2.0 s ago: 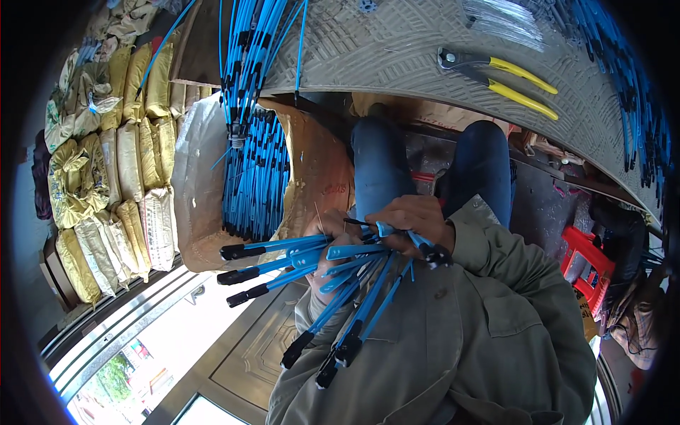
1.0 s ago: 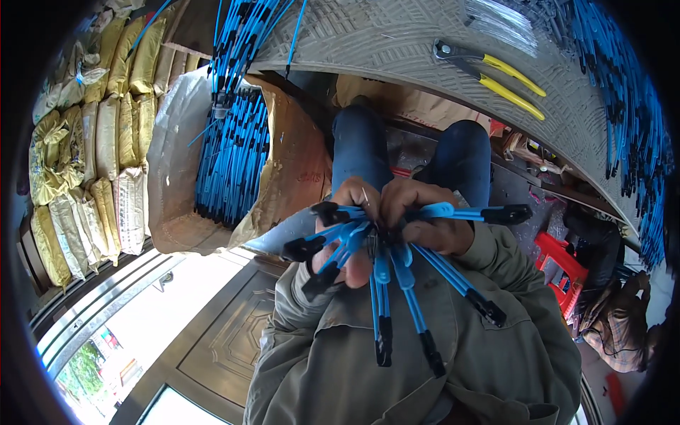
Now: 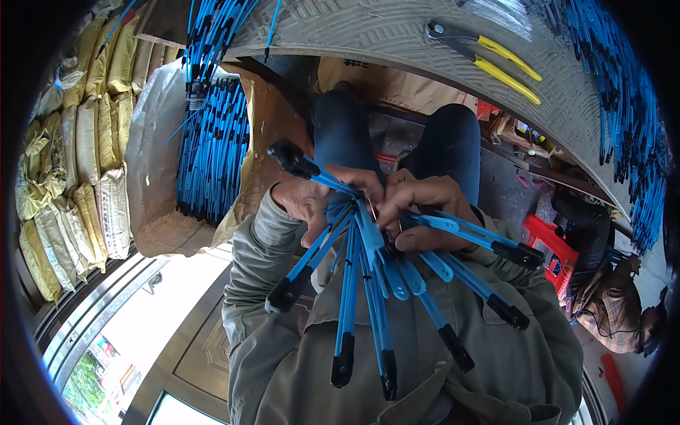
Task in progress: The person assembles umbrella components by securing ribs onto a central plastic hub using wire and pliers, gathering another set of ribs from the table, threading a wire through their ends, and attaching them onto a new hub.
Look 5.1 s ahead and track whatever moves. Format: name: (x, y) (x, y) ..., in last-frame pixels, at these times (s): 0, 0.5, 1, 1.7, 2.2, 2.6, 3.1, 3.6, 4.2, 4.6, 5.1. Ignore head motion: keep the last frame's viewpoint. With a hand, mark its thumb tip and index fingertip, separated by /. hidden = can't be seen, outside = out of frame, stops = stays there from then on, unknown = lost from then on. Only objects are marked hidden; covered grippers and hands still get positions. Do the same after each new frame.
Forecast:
blue umbrella rib bundle: (382, 250) (395, 248) (388, 259) (377, 252) (377, 257) (379, 250) (370, 213) (364, 217) (362, 215) (375, 223) (357, 187)
left hand: (302, 252)/(373, 204) (298, 237)/(360, 187) (310, 171)/(322, 170) (368, 211)/(370, 191) (368, 219)/(366, 204) (369, 217)/(365, 206) (353, 194)/(343, 188) (351, 210)/(355, 206) (338, 196)/(347, 204) (363, 220)/(361, 202) (353, 178)/(357, 140)
right hand: (401, 253)/(391, 241) (416, 250)/(409, 244) (414, 298)/(419, 289) (381, 237)/(397, 236) (378, 238)/(391, 242) (380, 224)/(391, 227) (372, 179)/(382, 196) (371, 210)/(379, 200) (387, 218)/(383, 197) (396, 228)/(384, 205) (368, 161)/(346, 110)

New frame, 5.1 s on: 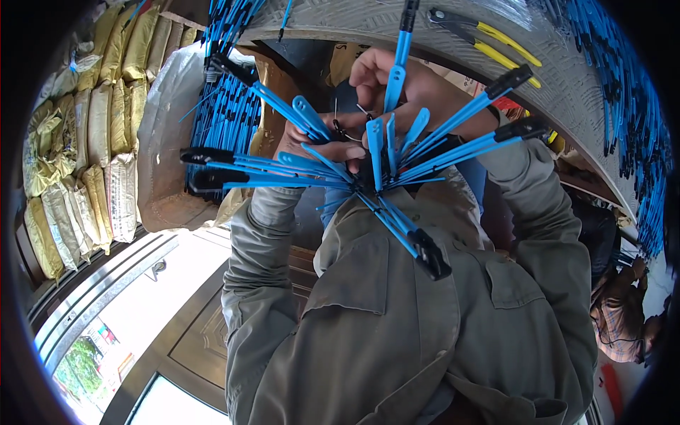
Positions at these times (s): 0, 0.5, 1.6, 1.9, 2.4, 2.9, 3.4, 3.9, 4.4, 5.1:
blue umbrella rib bundle: (361, 159) (311, 131) (343, 75) (306, 89) (266, 124) (325, 214) (378, 207) (371, 191) (356, 181) (371, 200)
left hand: (357, 152)/(363, 117) (318, 137)/(290, 101) (348, 88)/(323, 60) (308, 92)/(289, 69) (241, 138)/(243, 112) (312, 211)/(325, 181) (375, 214)/(382, 194) (372, 216)/(370, 201) (346, 201)/(358, 175) (363, 214)/(378, 186)
right hand: (371, 132)/(352, 86) (430, 145)/(417, 137) (384, 156)/(385, 136) (419, 177)/(416, 153) (422, 144)/(449, 80) (367, 212)/(333, 85) (400, 224)/(392, 181) (393, 197)/(394, 169) (449, 50)/(421, 28) outside

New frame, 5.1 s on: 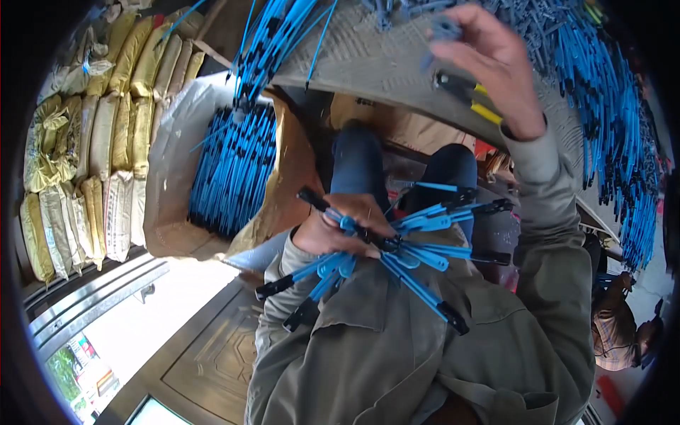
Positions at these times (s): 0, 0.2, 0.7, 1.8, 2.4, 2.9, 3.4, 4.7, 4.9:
blue umbrella rib bundle: (382, 244) (392, 247) (396, 245) (401, 241) (394, 245) (391, 245) (394, 247) (404, 262) (406, 258)
grey plastic hub: (441, 37) (427, 179) (408, 222) (405, 232) (391, 235) (392, 234) (393, 234) (413, 251) (414, 250)
left hand: (375, 256)/(389, 233) (387, 258)/(402, 236) (391, 249)/(402, 223) (398, 245)/(386, 220) (384, 257)/(377, 237) (383, 253)/(377, 228) (386, 251)/(382, 228) (395, 255)/(397, 233) (392, 249)/(394, 233)
right hand: (443, 49)/(441, 37) (434, 174)/(427, 135) (421, 231)/(394, 187) (418, 233)/(404, 220) (406, 234)/(403, 225) (407, 252)/(401, 223) (401, 254)/(405, 220) (422, 275)/(415, 241) (423, 271)/(417, 237)

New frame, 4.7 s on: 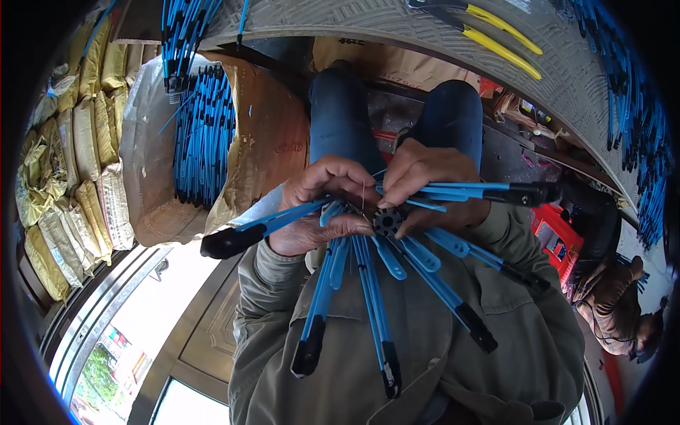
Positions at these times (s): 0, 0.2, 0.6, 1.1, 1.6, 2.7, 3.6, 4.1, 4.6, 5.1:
blue umbrella rib bundle: (377, 236) (378, 231) (377, 227) (368, 196) (352, 171) (352, 198) (341, 231) (348, 217) (343, 187) (352, 202)
grey plastic hub: (389, 221) (389, 220) (379, 216) (365, 191) (353, 168) (352, 195) (343, 224) (351, 215) (343, 190) (346, 201)
yellow-handled pliers: (467, 21) (467, 21) (467, 21) (467, 21) (467, 21) (467, 21) (467, 21) (467, 21) (467, 21) (517, 40)
left hand: (367, 225)/(367, 197) (361, 220)/(361, 199) (361, 217)/(362, 203) (315, 157)/(314, 125) (346, 194)/(314, 149) (368, 216)/(360, 175) (370, 240)/(356, 201) (378, 222)/(361, 190) (370, 187)/(358, 169) (384, 219)/(376, 186)
right hand: (401, 251)/(389, 209) (401, 247)/(391, 203) (394, 243)/(389, 198) (373, 219)/(369, 172) (353, 200)/(360, 158) (422, 214)/(397, 177) (367, 225)/(368, 211) (369, 204)/(374, 196) (462, 88)/(467, 73) (509, 84)/(516, 76)

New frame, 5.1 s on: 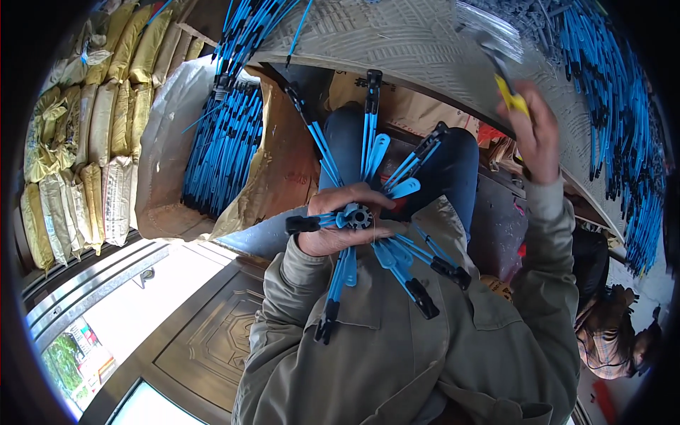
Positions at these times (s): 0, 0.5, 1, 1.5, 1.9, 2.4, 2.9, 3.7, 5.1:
blue umbrella rib bundle: (363, 218) (369, 237) (372, 247) (364, 220) (367, 216) (364, 212) (369, 207) (374, 222) (369, 222)
grey plastic hub: (358, 217) (367, 233) (374, 242) (363, 218) (366, 213) (360, 213) (361, 208) (365, 222) (365, 219)
yellow-handled pliers: (508, 87) (435, 202) (434, 185) (444, 181) (450, 189) (438, 181) (429, 193) (430, 236) (426, 205)
left hand: (390, 236)/(386, 205) (391, 251)/(385, 218) (384, 254)/(388, 231) (381, 214)/(391, 189) (382, 215)/(391, 188) (377, 217)/(385, 190) (378, 214)/(385, 183) (390, 262)/(401, 205) (397, 243)/(385, 195)
right hand: (500, 125)/(506, 118) (450, 182)/(441, 169) (450, 163)/(444, 150) (433, 158)/(434, 154) (443, 169)/(443, 163) (436, 164)/(430, 156) (430, 183)/(428, 171) (454, 268)/(435, 226) (444, 226)/(437, 195)

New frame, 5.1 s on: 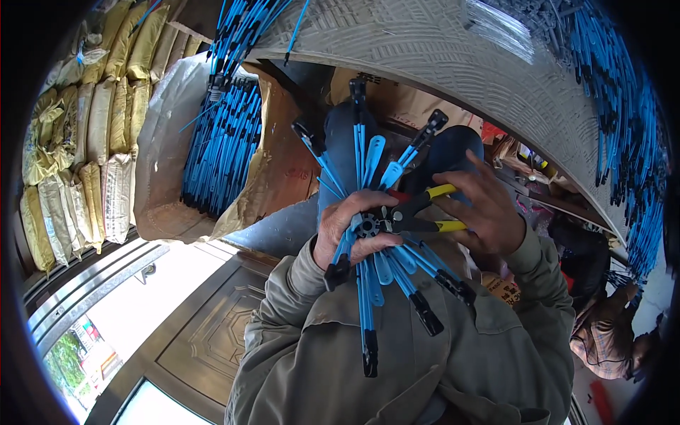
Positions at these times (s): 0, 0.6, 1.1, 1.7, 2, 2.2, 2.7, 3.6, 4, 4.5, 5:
blue umbrella rib bundle: (372, 225) (376, 217) (380, 222) outside outside outside outside stops
yellow-handled pliers: (430, 210) (428, 211) (444, 218) (555, 83) (547, 79) (533, 79) stops
left hand: (400, 250)/(389, 201) (400, 251)/(391, 203) (390, 270)/(395, 215) unknown
right hand: (449, 232)/(442, 200) (434, 231)/(447, 209) (470, 242)/(478, 214) (537, 115)/(559, 105) (536, 109)/(557, 101) (527, 113)/(549, 98) (527, 109)/(547, 95) (618, 82)/(622, 84) unknown

